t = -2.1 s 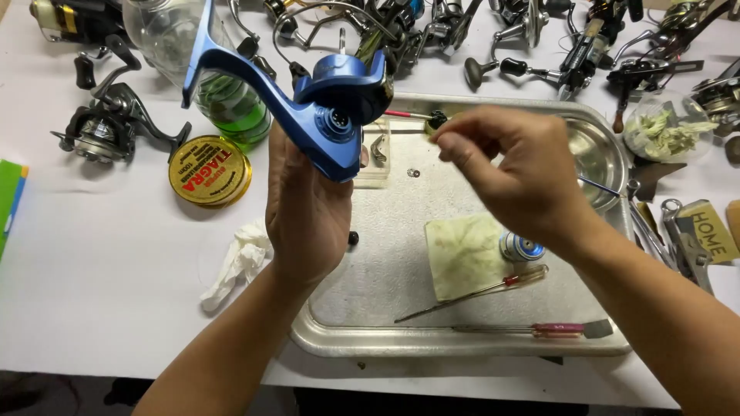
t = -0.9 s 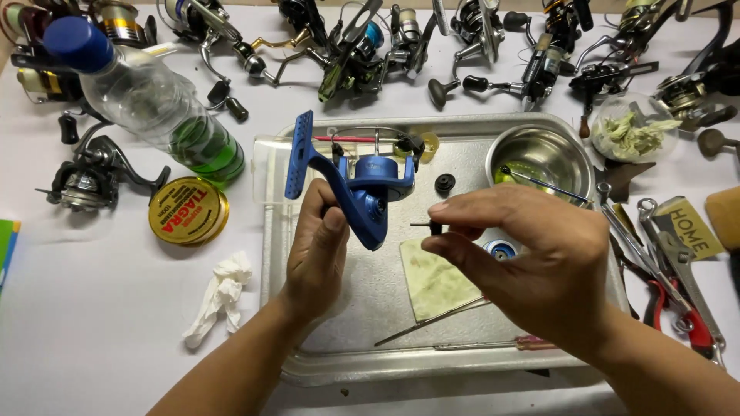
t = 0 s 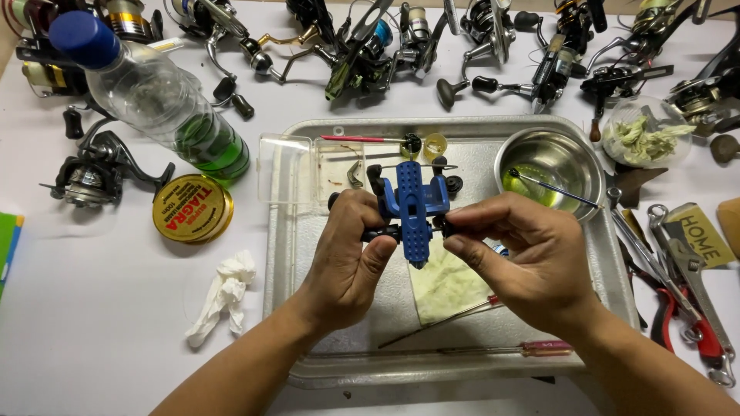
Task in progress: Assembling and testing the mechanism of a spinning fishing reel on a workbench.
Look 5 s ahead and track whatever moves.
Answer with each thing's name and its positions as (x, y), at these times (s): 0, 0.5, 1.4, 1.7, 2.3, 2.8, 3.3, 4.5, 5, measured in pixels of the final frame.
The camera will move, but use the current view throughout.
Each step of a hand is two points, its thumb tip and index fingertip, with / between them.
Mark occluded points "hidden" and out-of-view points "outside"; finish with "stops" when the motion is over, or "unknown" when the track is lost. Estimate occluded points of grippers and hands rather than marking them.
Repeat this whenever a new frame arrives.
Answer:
blue spinning reel: (413, 213) (428, 221) (404, 202) (344, 172) (314, 165) (320, 166) (326, 166) (375, 193) (380, 203)
black handle screw cap: (446, 228) (455, 235) (440, 220) (412, 244) (373, 276) (392, 202) (410, 134) (413, 209) (406, 221)
left hand: (384, 240)/(381, 238) (392, 246)/(387, 244) (376, 232)/(377, 232) (319, 197)/(336, 203) (289, 201)/(312, 200) (297, 196)/(312, 203) (301, 194)/(314, 206) (344, 208)/(358, 221) (347, 217)/(361, 228)
right hand: (449, 248)/(452, 222) (455, 233)/(459, 247) (445, 241)/(454, 226) (456, 172)/(450, 172) (383, 279)/(376, 271) (425, 139)/(423, 126) (422, 138)/(415, 133) (438, 228)/(451, 210) (415, 232)/(433, 227)

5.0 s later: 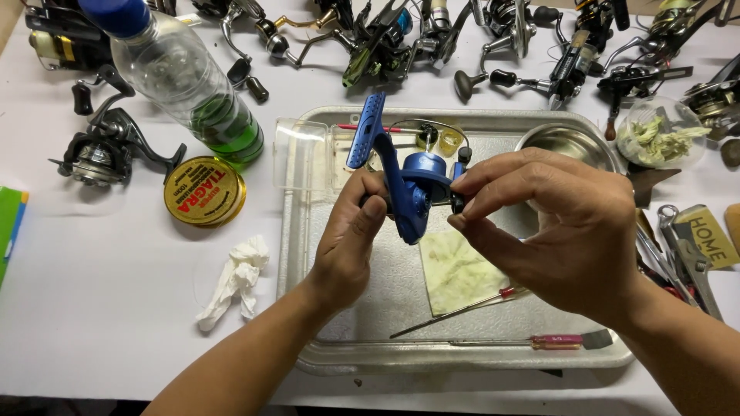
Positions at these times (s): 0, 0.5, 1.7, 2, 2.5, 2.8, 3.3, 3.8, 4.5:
blue spinning reel: (410, 188) (414, 192) (431, 191) (435, 192) (444, 196) (450, 202) (453, 204) (455, 204) (460, 207)
black handle screw cap: (457, 202) (454, 207) (465, 212) (466, 212) (468, 214) (471, 217) (475, 219) (478, 221) hidden
left hand: (379, 201)/(388, 214) (382, 207)/(396, 210) (403, 215)/(400, 218) (405, 216)/(402, 221) (412, 218)/(404, 222) (415, 224)/(406, 225) (419, 225)/(409, 226) (422, 226)/(412, 227) (425, 229)/(417, 228)
right hand: (447, 218)/(469, 214) (450, 218)/(463, 218) (464, 228)/(470, 202) (467, 227)/(471, 203) (470, 226)/(473, 206) (474, 226)/(473, 212) (476, 232)/(477, 212) (483, 231)/(481, 217) (481, 222)/(478, 232)

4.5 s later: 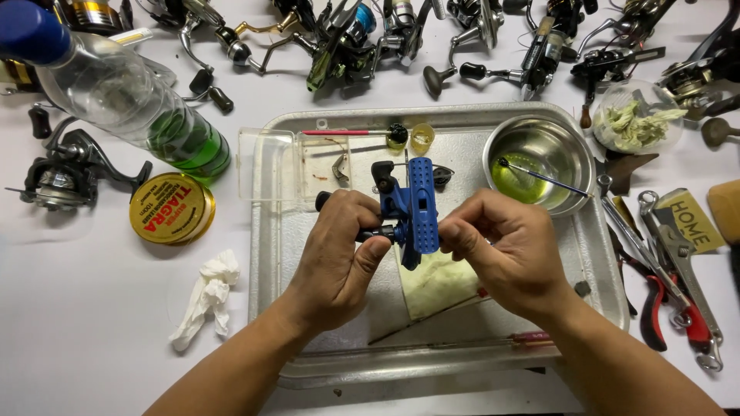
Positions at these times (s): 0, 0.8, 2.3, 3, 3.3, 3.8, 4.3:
left hand: (379, 240)/(377, 237) (389, 244)/(384, 244) (386, 244)/(386, 249) (372, 228)/(380, 241) (375, 231)/(385, 242) (378, 233)/(387, 247) (377, 235)/(388, 249)
right hand: (442, 227)/(442, 236) (438, 234)/(445, 218) (438, 248)/(447, 221) (427, 245)/(436, 227) (435, 232)/(438, 218) (440, 236)/(442, 220) (431, 254)/(441, 223)

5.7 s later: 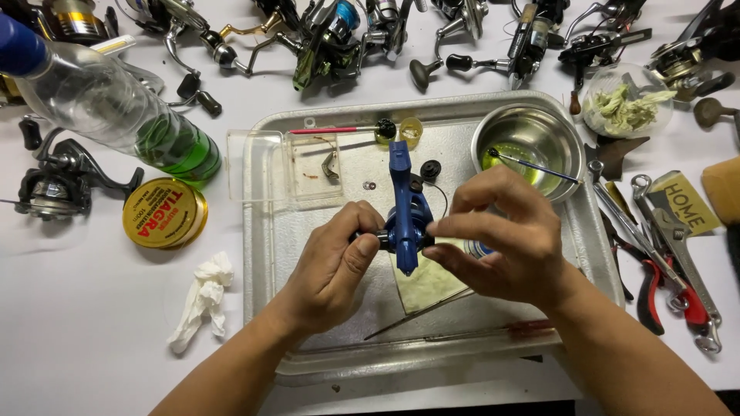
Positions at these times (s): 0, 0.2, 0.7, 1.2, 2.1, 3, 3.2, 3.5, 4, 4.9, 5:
right hand: (425, 250)/(435, 233) (431, 269)/(432, 243) (424, 250)/(436, 220) (430, 253)/(437, 222) (434, 248)/(442, 222) (430, 268)/(444, 227) (434, 259)/(438, 229) (422, 242)/(430, 215) (424, 253)/(434, 212) (431, 247)/(426, 224) (422, 260)/(430, 230)

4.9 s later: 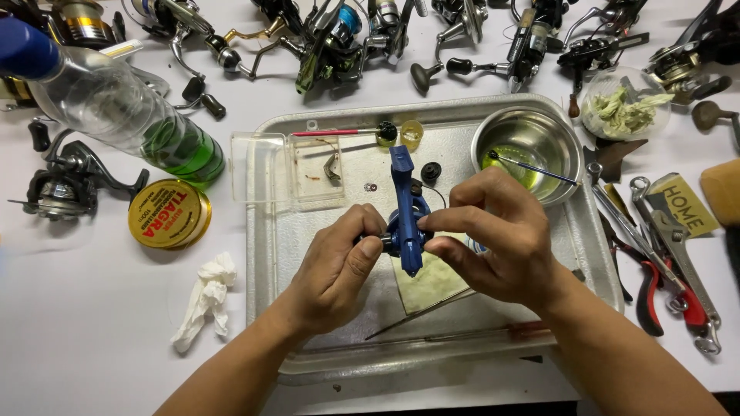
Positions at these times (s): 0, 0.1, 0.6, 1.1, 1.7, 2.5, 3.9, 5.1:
blue spinning reel: (408, 225) (406, 225) (403, 216) (419, 203) (418, 206) (410, 223) (415, 218) (417, 216)
black handle screw cap: (427, 237) (425, 243) (423, 230) (439, 216) (436, 217) (431, 225) hidden hidden
left hand: (374, 239)/(376, 252) (372, 241)/(374, 254) (366, 236)/(378, 246) (375, 225)/(391, 212) (380, 229)/(390, 214) (381, 239)/(392, 219) (396, 247)/(395, 222) (403, 248)/(401, 226)
right hand: (430, 246)/(425, 223) (422, 259)/(429, 230) (420, 238)/(424, 215) (436, 219)/(442, 200) (435, 229)/(438, 203) (432, 239)/(431, 215) (436, 200)/(430, 215) (446, 203)/(425, 187)

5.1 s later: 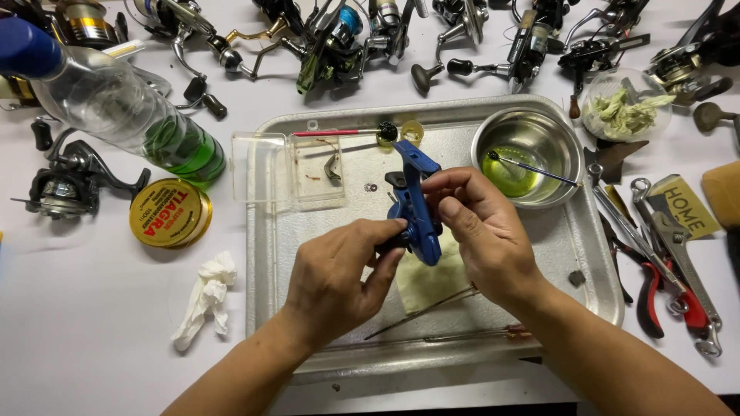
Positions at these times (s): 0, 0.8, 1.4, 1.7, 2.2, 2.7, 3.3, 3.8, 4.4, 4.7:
blue spinning reel: (416, 216) (429, 217) (432, 215) (442, 210) (424, 213) (418, 208) (421, 212) (416, 211) (420, 212) (422, 223)
left hand: (402, 248)/(401, 227) (400, 243)/(389, 230) (394, 235)/(384, 217) (368, 219)/(355, 213) (372, 229)/(375, 216) (368, 226)/(368, 212) (374, 230)/(371, 223) (365, 220)/(368, 205) (367, 220)/(368, 200) (373, 224)/(372, 204)
right hand: (445, 203)/(425, 188) (444, 227)/(429, 212) (437, 253)/(440, 221) (427, 272)/(442, 248) (413, 273)/(424, 256) (450, 229)/(464, 217) (428, 239)/(430, 193) (443, 226)/(441, 209) (428, 239)/(433, 185) (423, 255)/(422, 203)

